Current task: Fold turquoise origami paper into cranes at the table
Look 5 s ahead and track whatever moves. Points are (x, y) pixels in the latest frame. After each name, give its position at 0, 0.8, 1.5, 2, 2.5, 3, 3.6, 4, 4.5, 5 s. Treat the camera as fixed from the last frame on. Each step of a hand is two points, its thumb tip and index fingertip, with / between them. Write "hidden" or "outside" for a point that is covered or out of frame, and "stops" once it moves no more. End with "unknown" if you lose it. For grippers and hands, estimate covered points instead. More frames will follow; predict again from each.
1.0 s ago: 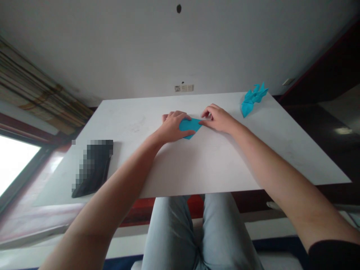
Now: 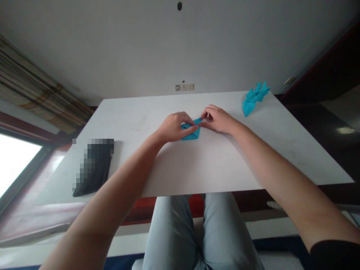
turquoise origami paper: (191, 130) (195, 133) (200, 130) (187, 111) (190, 110) (193, 108) (196, 117) (197, 118) (196, 122) (194, 124)
left hand: (194, 126)/(194, 127) (195, 133)/(188, 122) (204, 132)/(195, 132) (190, 109)/(179, 102) (196, 118)/(187, 104) (196, 120)/(190, 107) (194, 108)/(189, 105) (191, 109)/(193, 109) (196, 110)/(194, 109) (197, 122)/(192, 112)
right hand: (197, 126)/(202, 121) (191, 127)/(198, 125) (197, 104)/(203, 114) (194, 116)/(193, 112) (195, 118)/(197, 109) (202, 113)/(197, 105) (200, 105)/(203, 107) (199, 107)/(199, 107) (197, 107)/(196, 103) (197, 109)/(196, 109)

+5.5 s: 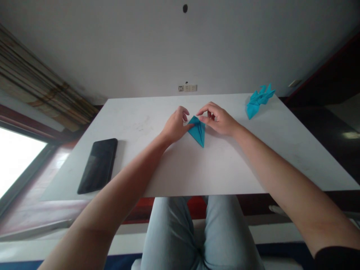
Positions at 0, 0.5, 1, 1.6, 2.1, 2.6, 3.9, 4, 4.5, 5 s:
turquoise origami paper: (198, 130) (199, 132) (199, 132) (201, 129) (198, 121) (196, 122) (198, 124) (198, 124) (200, 131) (195, 122)
left hand: (192, 125)/(189, 116) (199, 126)/(193, 126) (192, 141)/(191, 129) (191, 125)/(195, 122) (188, 120)/(187, 120) (191, 117)/(187, 120) (201, 138)/(193, 109) (201, 139)/(193, 108) (202, 151)/(201, 119) (199, 137)/(192, 107)
right hand: (197, 119)/(198, 118) (202, 136)/(203, 131) (205, 138)/(202, 131) (205, 123)/(199, 121) (209, 118)/(205, 115) (207, 122)/(203, 116) (201, 125)/(205, 121) (200, 125)/(206, 121) (201, 116)/(206, 117) (201, 123)/(203, 118)

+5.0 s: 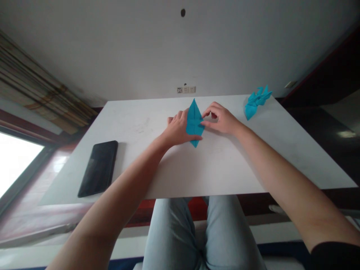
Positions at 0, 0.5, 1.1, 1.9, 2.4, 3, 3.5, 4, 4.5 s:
turquoise origami paper: (195, 123) (194, 126) (196, 125) (199, 126) (200, 129) (199, 132) (200, 134) (199, 132) (201, 114)
left hand: (199, 139)/(192, 108) (180, 117)/(183, 115) (191, 126)/(191, 116) (194, 132)/(195, 118) (202, 144)/(201, 121) (205, 141)/(199, 119) (193, 128)/(195, 117) (194, 130)/(188, 125) (195, 114)/(185, 110)
right hand: (200, 124)/(202, 119) (197, 131)/(192, 124) (197, 132)/(194, 119) (199, 136)/(197, 105) (201, 139)/(194, 121) (198, 140)/(192, 124) (200, 147)/(191, 129) (198, 133)/(208, 131) (201, 112)/(209, 109)

